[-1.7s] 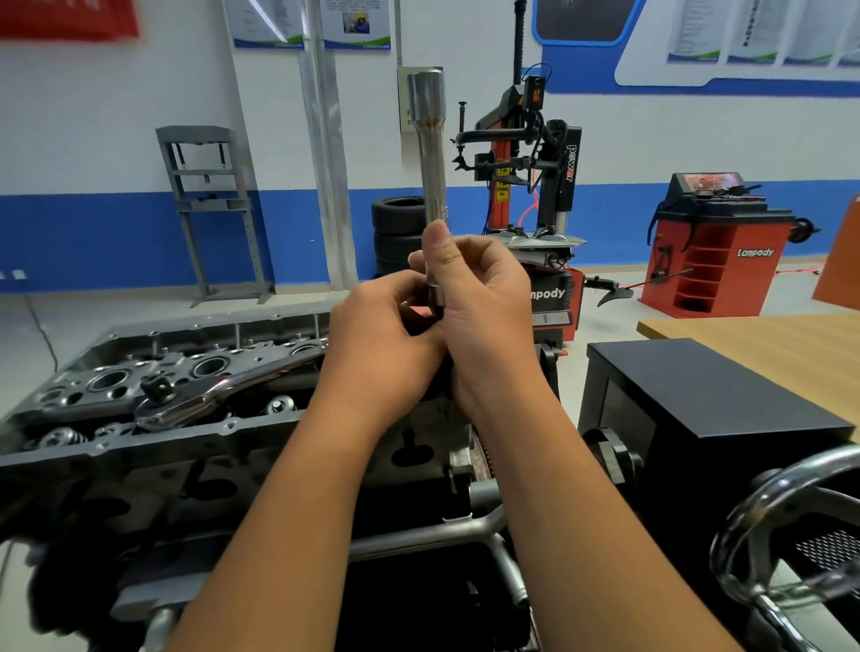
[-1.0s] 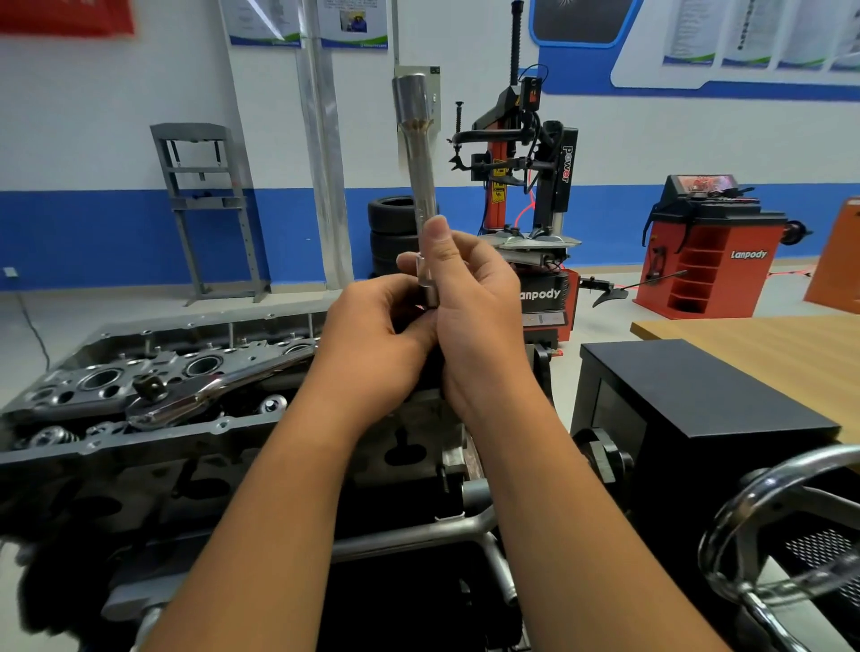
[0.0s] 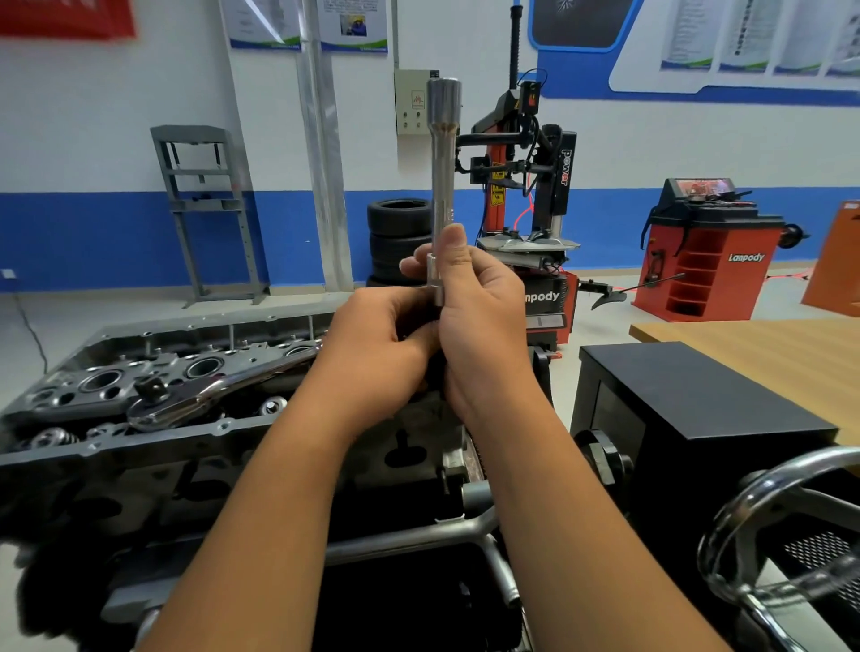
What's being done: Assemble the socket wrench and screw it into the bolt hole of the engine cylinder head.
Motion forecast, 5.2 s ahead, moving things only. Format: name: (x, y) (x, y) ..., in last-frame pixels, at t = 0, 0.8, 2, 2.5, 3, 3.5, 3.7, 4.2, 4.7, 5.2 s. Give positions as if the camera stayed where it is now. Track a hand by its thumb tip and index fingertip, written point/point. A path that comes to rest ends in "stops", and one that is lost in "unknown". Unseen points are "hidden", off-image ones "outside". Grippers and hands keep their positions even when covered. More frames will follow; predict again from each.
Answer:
chrome extension bar with socket: (442, 191) (424, 192) (407, 197) (423, 196) (443, 193) (420, 198) (413, 196) (437, 195) (426, 194) (424, 194)
left hand: (446, 325)/(470, 312) (444, 331)/(451, 314) (444, 319)/(452, 282) (440, 320)/(462, 284) (448, 324)/(452, 279) (448, 323)/(458, 281) (448, 319)/(454, 281) (445, 318)/(458, 278) (450, 316)/(461, 280) (448, 318)/(454, 283)
right hand: (441, 225)/(414, 263) (424, 226)/(415, 261) (421, 231)/(412, 270) (441, 227)/(412, 275) (421, 230)/(425, 259) (444, 224)/(420, 273) (427, 232)/(418, 266) (451, 226)/(416, 267) (411, 237)/(424, 256) (418, 238)/(425, 255)

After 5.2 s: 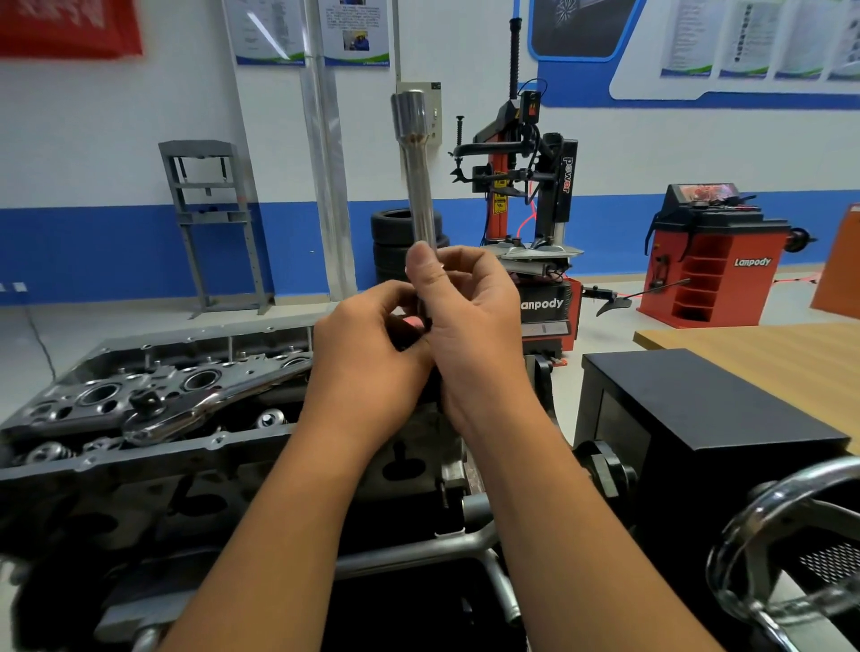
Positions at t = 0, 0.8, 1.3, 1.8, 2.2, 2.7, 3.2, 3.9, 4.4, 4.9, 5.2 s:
right hand: (413, 248)/(421, 265) (415, 243)/(416, 273) (435, 234)/(410, 283) (423, 242)/(425, 271) (410, 248)/(414, 271) (441, 230)/(408, 283) (398, 255)/(416, 274) (439, 237)/(411, 281) (411, 245)/(412, 272) (437, 236)/(407, 282) (432, 239)/(406, 272)

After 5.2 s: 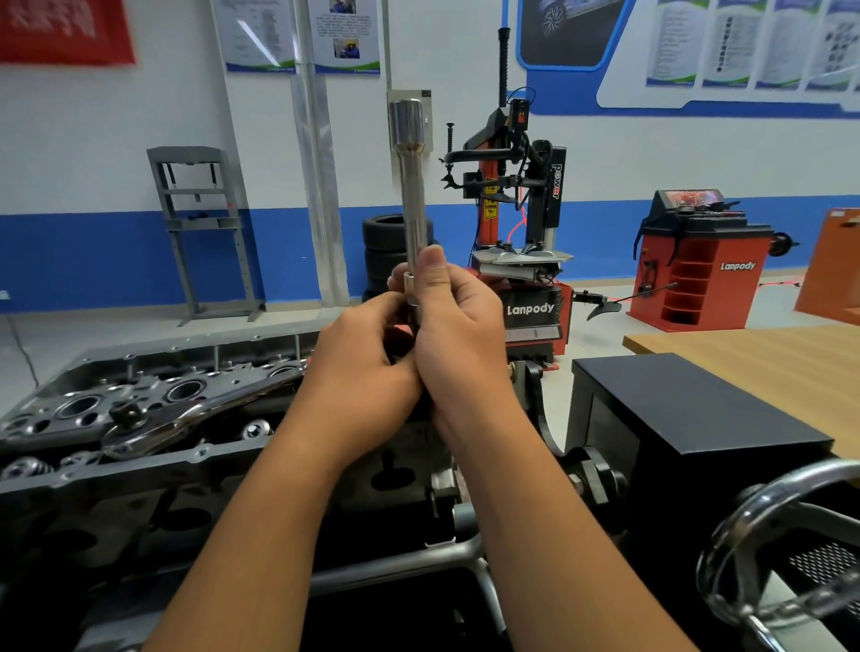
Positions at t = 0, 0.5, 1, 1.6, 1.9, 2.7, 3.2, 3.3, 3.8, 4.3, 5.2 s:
left hand: (432, 340)/(443, 305) (434, 339)/(434, 319) (425, 332)/(436, 311) (425, 341)/(425, 315) (427, 341)/(437, 317) (429, 344)/(427, 322) (423, 345)/(442, 332) (427, 344)/(441, 332) (425, 347)/(433, 329) (430, 344)/(448, 323) (431, 350)/(443, 336)
right hand: (419, 247)/(394, 280) (421, 242)/(403, 280) (400, 255)/(398, 283) (399, 253)/(398, 276) (421, 242)/(399, 285) (401, 254)/(405, 274) (412, 245)/(395, 291) (424, 243)/(398, 290) (393, 259)/(405, 274) (424, 242)/(395, 277) (400, 252)/(406, 277)

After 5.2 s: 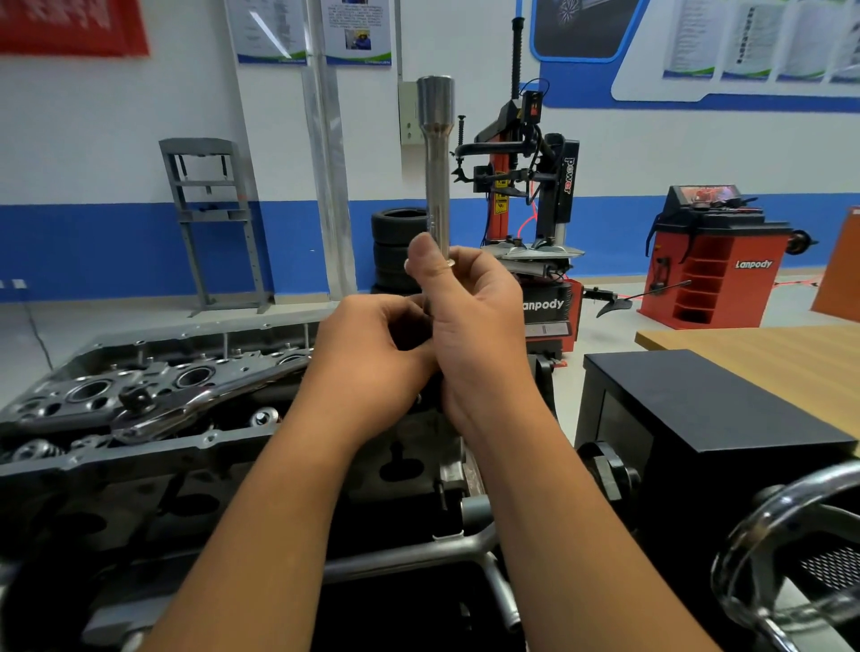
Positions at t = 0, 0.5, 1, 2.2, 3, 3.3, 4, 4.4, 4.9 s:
left hand: (442, 340)/(454, 326) (443, 329)/(464, 316) (448, 337)/(449, 320) (445, 333)/(454, 318) (445, 338)/(448, 319) (444, 333)/(458, 318) (441, 326)/(465, 315) (442, 334)/(464, 312) (448, 337)/(454, 316)
right hand: (412, 238)/(417, 265) (446, 227)/(406, 268) (432, 227)/(415, 263) (418, 238)/(420, 260) (416, 240)/(418, 262) (438, 229)/(411, 265) (439, 236)/(411, 264) (440, 231)/(409, 262) (424, 233)/(421, 259)

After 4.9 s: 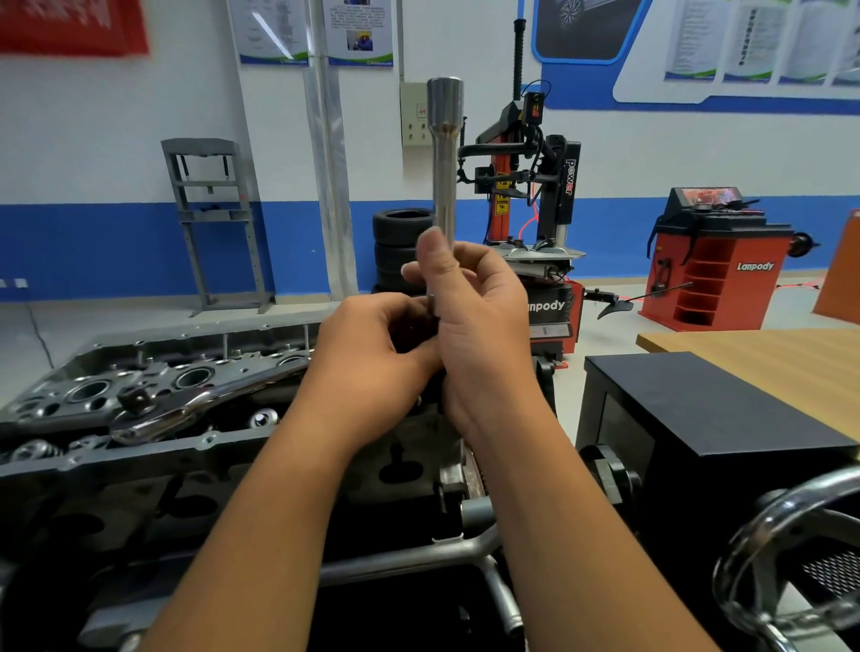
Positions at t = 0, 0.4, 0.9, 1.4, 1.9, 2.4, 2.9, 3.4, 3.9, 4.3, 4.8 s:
chrome extension bar with socket: (445, 195) (433, 196) (439, 198) (438, 197) (434, 196) (425, 197) (404, 200) (439, 197) (440, 195) (432, 193) (419, 195)
left hand: (448, 339)/(454, 317) (450, 342)/(455, 320) (443, 331)/(457, 308) (448, 334)/(464, 309) (441, 337)/(449, 315) (436, 329)/(455, 312) (448, 332)/(452, 322) (442, 334)/(464, 316) (443, 344)/(457, 321) (393, 306)/(403, 318) (421, 337)/(448, 313)
right hand: (425, 234)/(421, 260) (417, 241)/(420, 267) (420, 237)/(420, 266) (440, 225)/(409, 272) (417, 239)/(417, 269) (435, 228)/(403, 273) (419, 236)/(417, 274) (426, 240)/(404, 275) (431, 238)/(415, 258) (424, 216)/(406, 271) (436, 210)/(398, 270)

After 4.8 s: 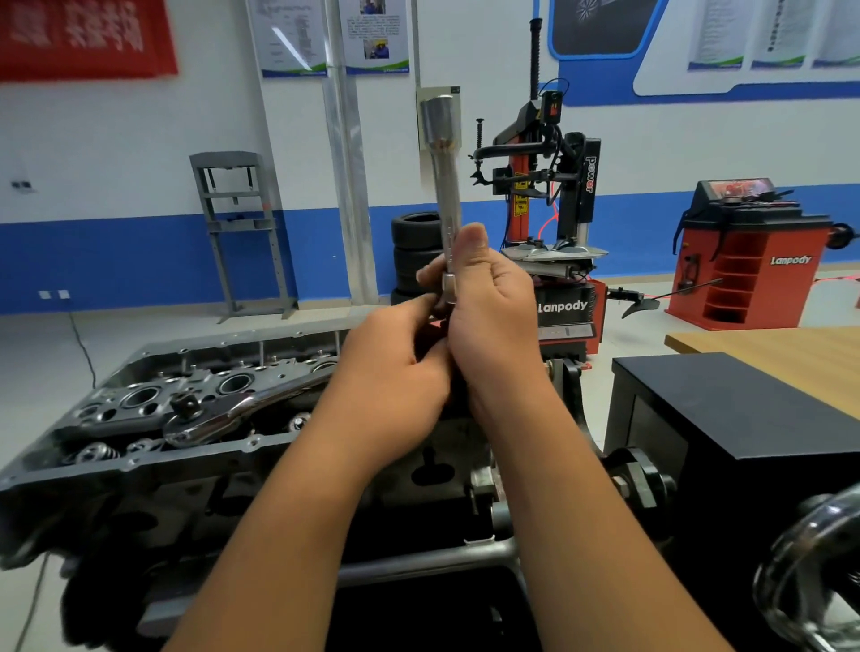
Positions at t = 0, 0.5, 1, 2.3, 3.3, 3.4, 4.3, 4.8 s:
chrome extension bar with socket: (449, 206) (449, 203) (473, 205) (483, 151) outside outside hidden hidden
long dark cylinder head bolt: hidden hidden hidden (479, 278) (815, 230) outside hidden hidden
left hand: (451, 342)/(478, 319) (460, 341)/(486, 332) (408, 351)/(435, 353) (463, 331)/(469, 356) (793, 292)/(771, 345) outside unknown
right hand: (465, 219)/(429, 278) (455, 227)/(434, 265) (462, 205)/(454, 283) (481, 127)/(460, 175) outside/(822, 136) outside unknown

